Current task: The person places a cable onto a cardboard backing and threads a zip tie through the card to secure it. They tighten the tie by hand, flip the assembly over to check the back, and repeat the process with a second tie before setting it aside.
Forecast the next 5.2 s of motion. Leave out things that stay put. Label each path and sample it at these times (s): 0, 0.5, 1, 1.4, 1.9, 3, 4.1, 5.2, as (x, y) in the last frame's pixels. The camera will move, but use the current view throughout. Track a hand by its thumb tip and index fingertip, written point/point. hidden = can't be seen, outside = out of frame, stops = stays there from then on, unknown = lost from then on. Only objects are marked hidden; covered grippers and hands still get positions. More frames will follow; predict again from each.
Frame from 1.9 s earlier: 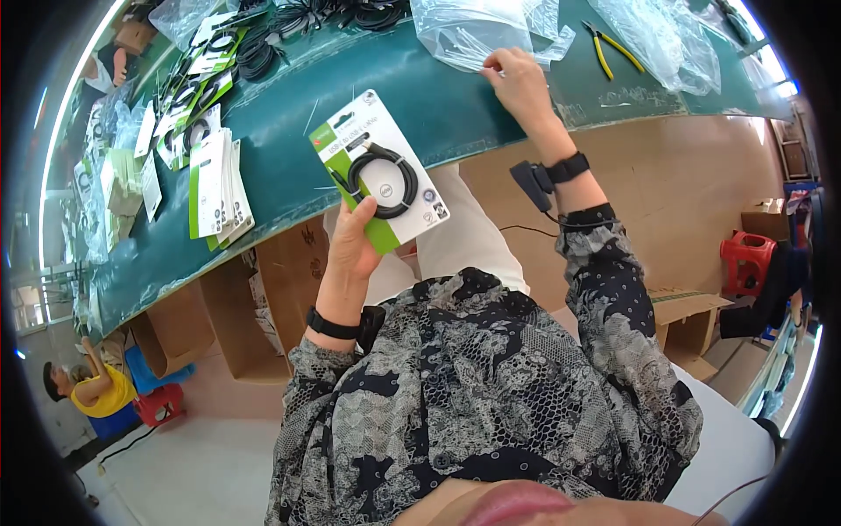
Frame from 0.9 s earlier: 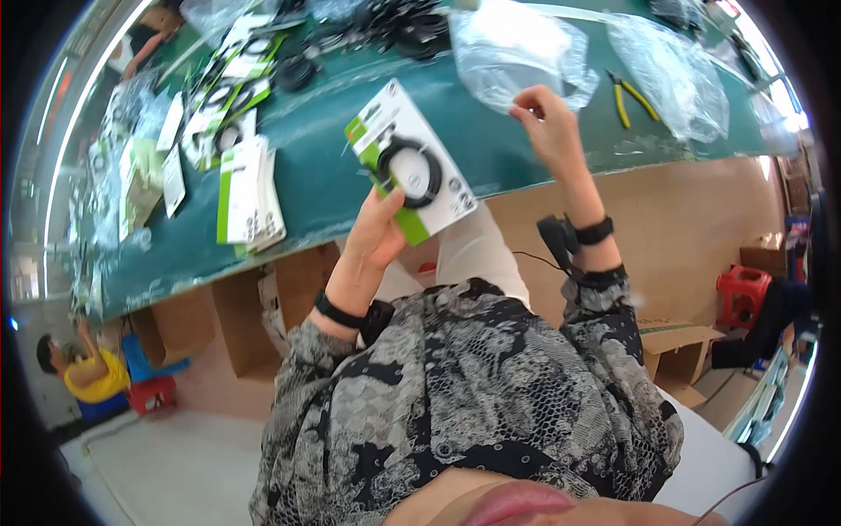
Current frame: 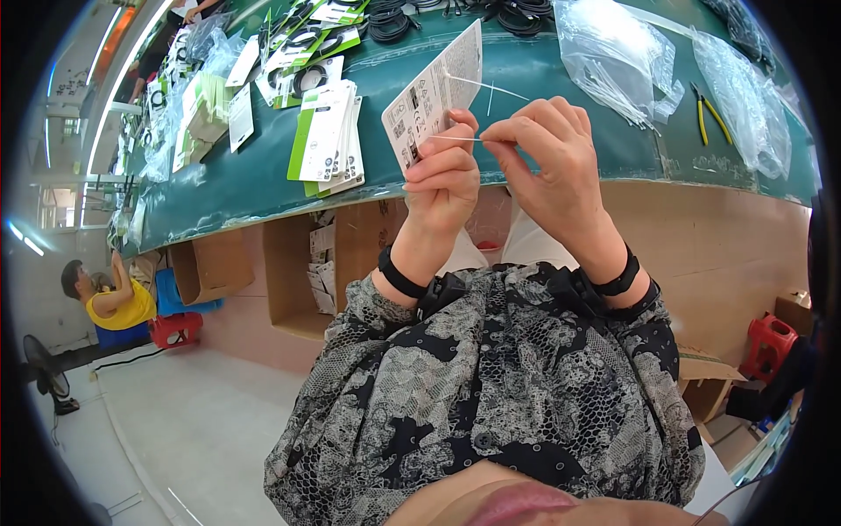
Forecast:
green and white backing card with coiled black cable: (432, 99) (431, 99) (427, 99) (472, 112) (445, 94) (469, 110) (555, 224) (500, 125)
white zip tie: (459, 139) (458, 136) (454, 137) (435, 142) hidden hidden (466, 222) (521, 158)
left hand: (427, 123)/(451, 110) (425, 127)/(451, 113) (424, 127)/(448, 114) (448, 130)/(477, 120) (452, 117)/(450, 97) (485, 160)/(482, 132) (514, 204)/(521, 185) (491, 172)/(484, 142)
right hand: (500, 142)/(499, 138) (494, 140)/(497, 136) (489, 143)/(491, 140) (487, 145)/(484, 138) (522, 131)/(522, 110) (503, 149)/(501, 145) (554, 185)/(528, 168) (551, 169)/(560, 150)

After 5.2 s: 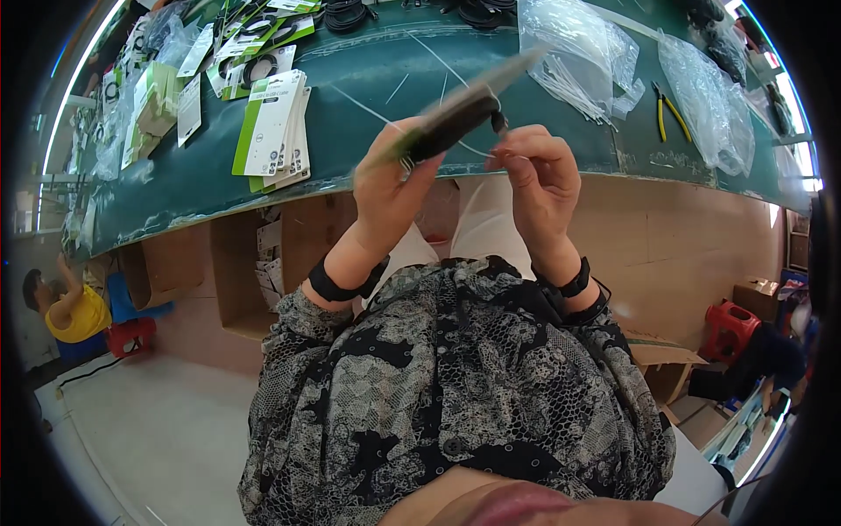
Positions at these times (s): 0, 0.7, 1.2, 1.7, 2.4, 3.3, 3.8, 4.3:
green and white backing card with coiled black cable: (453, 116) (408, 75) (415, 74) (423, 74) (405, 68) (423, 72) (422, 71) (414, 73)
white zip tie: (474, 150) (453, 115) (449, 115) (451, 115) (450, 117) stops
left hand: (442, 164)/(435, 133) (430, 124)/(429, 104) (432, 125)/(431, 104) (433, 126)/(429, 107) (424, 123)/(420, 101) (437, 130)/(428, 110) (437, 130)/(430, 111) (431, 130)/(425, 106)
right hand: (506, 161)/(515, 142) (469, 124)/(466, 117) (468, 120)/(466, 113) (473, 117)/(470, 111) (471, 120)/(468, 114) (465, 122)/(463, 115) (468, 117)/(467, 113) (465, 125)/(464, 115)

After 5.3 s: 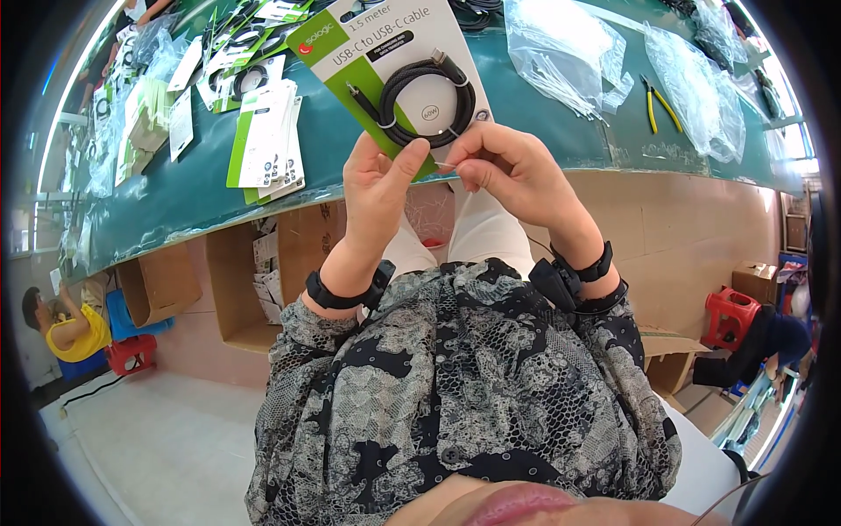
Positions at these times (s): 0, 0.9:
green and white backing card with coiled black cable: (398, 82) (424, 84)
white zip tie: (443, 162) (445, 139)
right hand: (461, 167)/(456, 162) (464, 142)/(460, 131)

